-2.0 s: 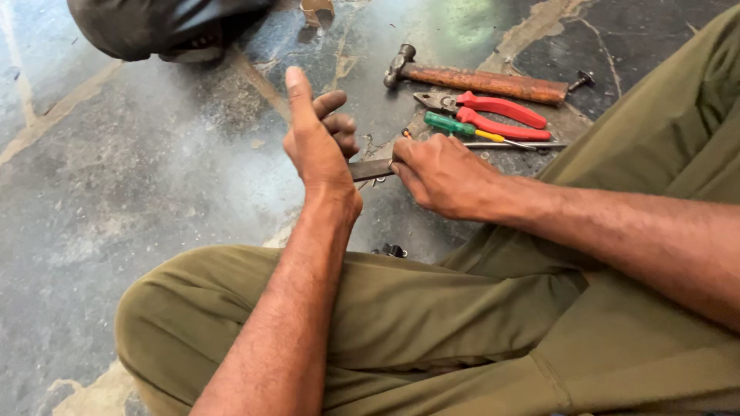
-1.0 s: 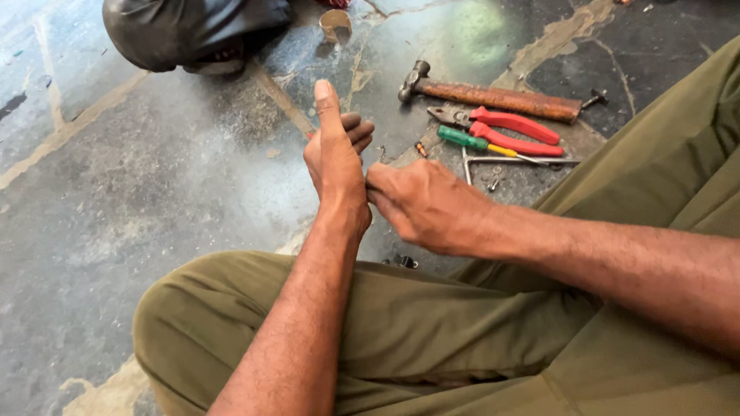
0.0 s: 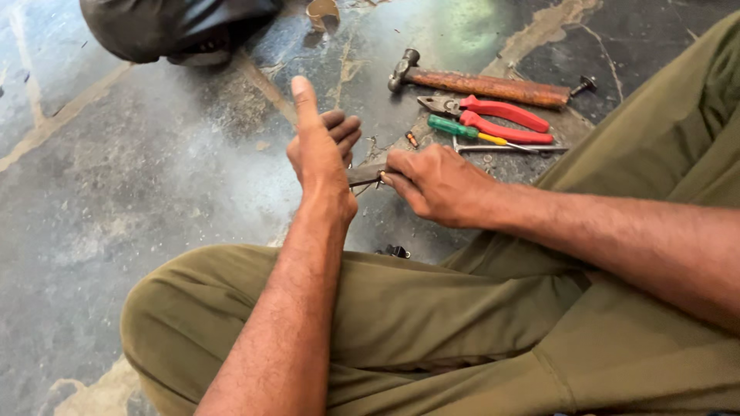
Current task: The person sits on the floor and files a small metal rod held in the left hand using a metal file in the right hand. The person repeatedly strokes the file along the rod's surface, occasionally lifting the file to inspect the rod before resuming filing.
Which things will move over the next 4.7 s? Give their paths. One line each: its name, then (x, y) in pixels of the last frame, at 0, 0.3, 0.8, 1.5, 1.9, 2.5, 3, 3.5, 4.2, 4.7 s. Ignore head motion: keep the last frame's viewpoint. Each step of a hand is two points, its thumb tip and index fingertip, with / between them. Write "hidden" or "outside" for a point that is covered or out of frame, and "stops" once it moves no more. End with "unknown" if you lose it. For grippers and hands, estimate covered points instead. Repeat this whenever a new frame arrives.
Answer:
small copper rod piece: (382, 173) (382, 173) (391, 165) (391, 167) (405, 165) (406, 167) (396, 166) (390, 171) (407, 168) (380, 80)
right hand: (388, 181)/(398, 173) (387, 185)/(400, 175) (402, 168)/(408, 171) (400, 171)/(401, 166) (408, 171)/(415, 167) (410, 174)/(414, 169) (405, 174)/(412, 175) (401, 173)/(406, 169) (410, 175)/(416, 172) (395, 86)/(388, 90)

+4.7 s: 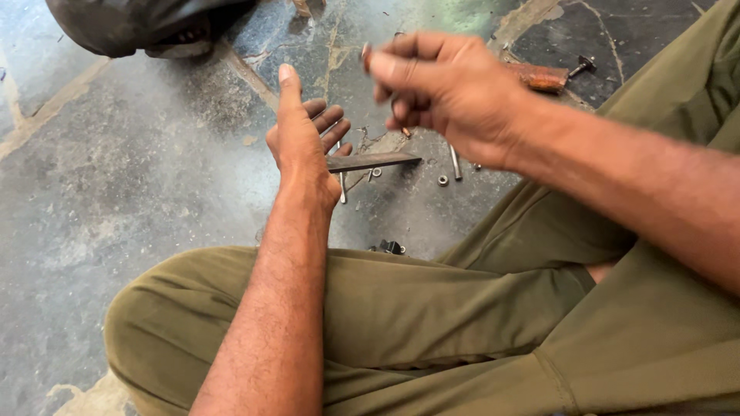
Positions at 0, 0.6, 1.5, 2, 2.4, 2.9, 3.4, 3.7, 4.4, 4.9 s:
small copper rod piece: (367, 58) hidden hidden hidden hidden hidden (366, 86) (377, 58) hidden hidden
left hand: (281, 72)/(322, 103) (283, 69)/(322, 103) (294, 63)/(328, 98) (300, 58)/(332, 97) (300, 62)/(332, 100) (302, 60)/(332, 100) (293, 59)/(329, 97) (294, 59)/(330, 98) (302, 60)/(334, 99) (302, 60)/(336, 101)
right hand: (382, 64)/(376, 69) outside (393, 143)/(398, 136) (377, 147)/(383, 138) (380, 148)/(380, 143) (379, 149)/(381, 143) (381, 76)/(373, 90) (393, 52)/(381, 68) (384, 145)/(389, 140) (379, 145)/(387, 139)

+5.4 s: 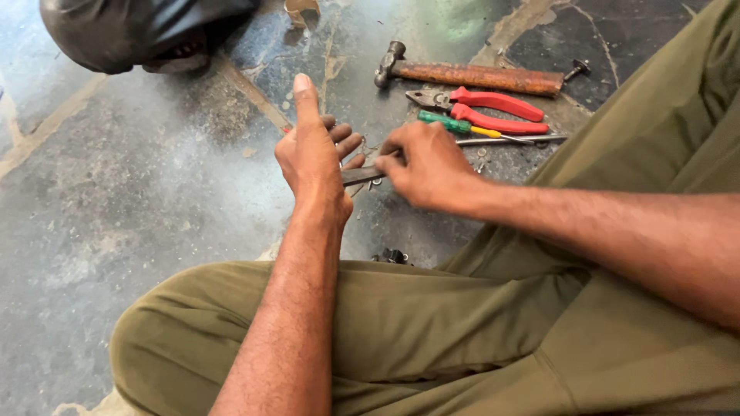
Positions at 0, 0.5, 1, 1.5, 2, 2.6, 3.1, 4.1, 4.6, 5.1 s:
flat metal file: (363, 174) (353, 178) (365, 177) (354, 180) (365, 177) (349, 181) (365, 175) (367, 174) (358, 173) (363, 177)
left hand: (299, 82)/(332, 120) (302, 85)/(335, 124) (303, 86)/(333, 123) (308, 83)/(336, 122) (302, 87)/(335, 122) (297, 89)/(335, 124) (275, 93)/(329, 121) (291, 87)/(335, 119) stops
right hand: (376, 160)/(382, 155) (368, 171)/(376, 165) (392, 164)/(396, 159) (370, 168)/(362, 157) (387, 166)/(388, 161) (371, 176)/(357, 165) (365, 85)/(359, 106) (371, 142)/(379, 141) (367, 162)/(374, 159) (373, 162)/(376, 156)

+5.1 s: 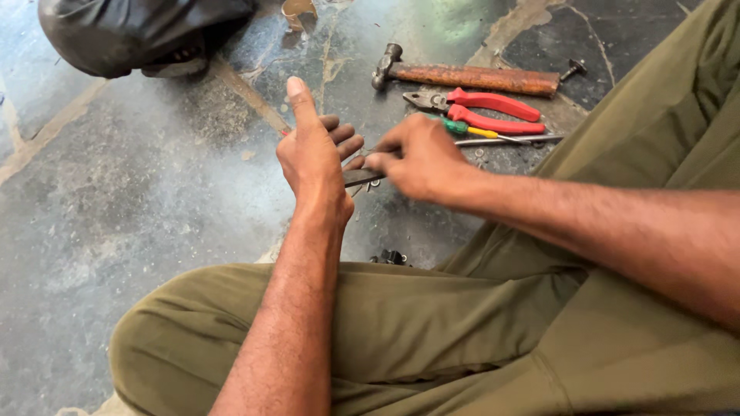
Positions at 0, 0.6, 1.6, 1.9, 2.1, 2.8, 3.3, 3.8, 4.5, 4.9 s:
small copper rod piece: hidden hidden hidden hidden hidden (382, 30) (381, 77) (366, 41) (367, 94) (369, 162)
left hand: (293, 86)/(338, 122) (292, 86)/(338, 123) (296, 86)/(339, 123) (296, 85)/(336, 122) (288, 87)/(333, 123) stops
right hand: (373, 162)/(376, 156) (384, 161)/(389, 159) (378, 162)/(390, 163) (379, 160)/(386, 157) (363, 171)/(367, 167) (396, 16)/(381, 43) (391, 70)/(384, 89) (388, 37)/(372, 60) (377, 95)/(374, 89) (376, 161)/(374, 154)

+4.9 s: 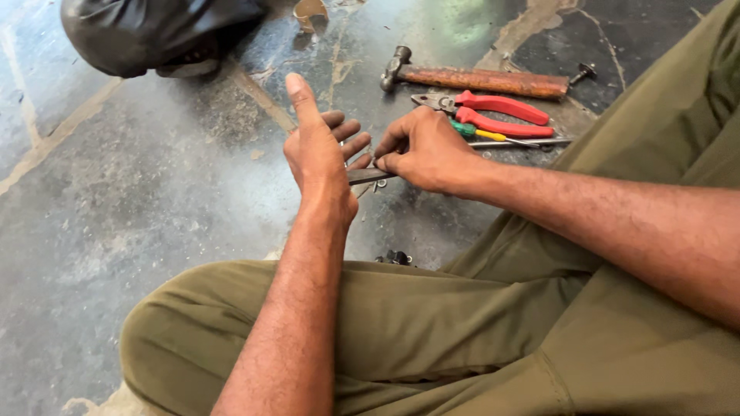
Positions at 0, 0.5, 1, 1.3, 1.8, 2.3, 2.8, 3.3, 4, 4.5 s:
small copper rod piece: (376, 162) (382, 165) (395, 166) hidden hidden hidden hidden hidden hidden hidden
right hand: (382, 161)/(381, 154) (387, 161)/(385, 161) (393, 163)/(395, 157) (387, 166)/(393, 162) (383, 163)/(390, 160) (387, 166)/(391, 160) (395, 165)/(394, 160) (391, 165)/(394, 159) (389, 165)/(392, 160) (395, 168)/(401, 165)

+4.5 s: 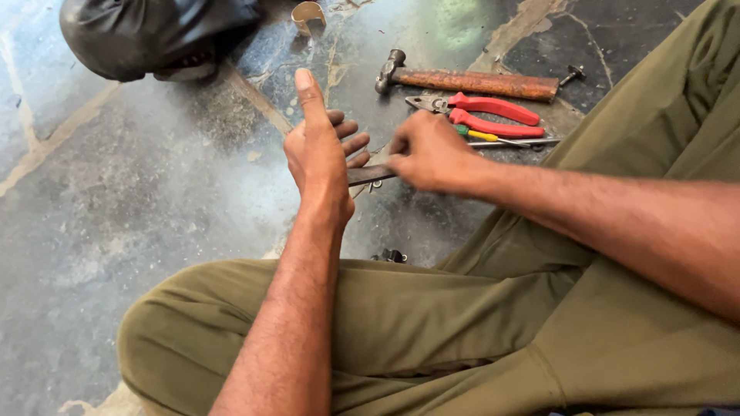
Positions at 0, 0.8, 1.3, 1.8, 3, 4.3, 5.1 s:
left hand: (299, 73)/(341, 117) (279, 77)/(335, 109) (287, 75)/(334, 108) (285, 72)/(335, 108) (288, 64)/(339, 99) (287, 64)/(341, 104) (288, 66)/(340, 107)
right hand: (391, 162)/(397, 159) outside outside unknown

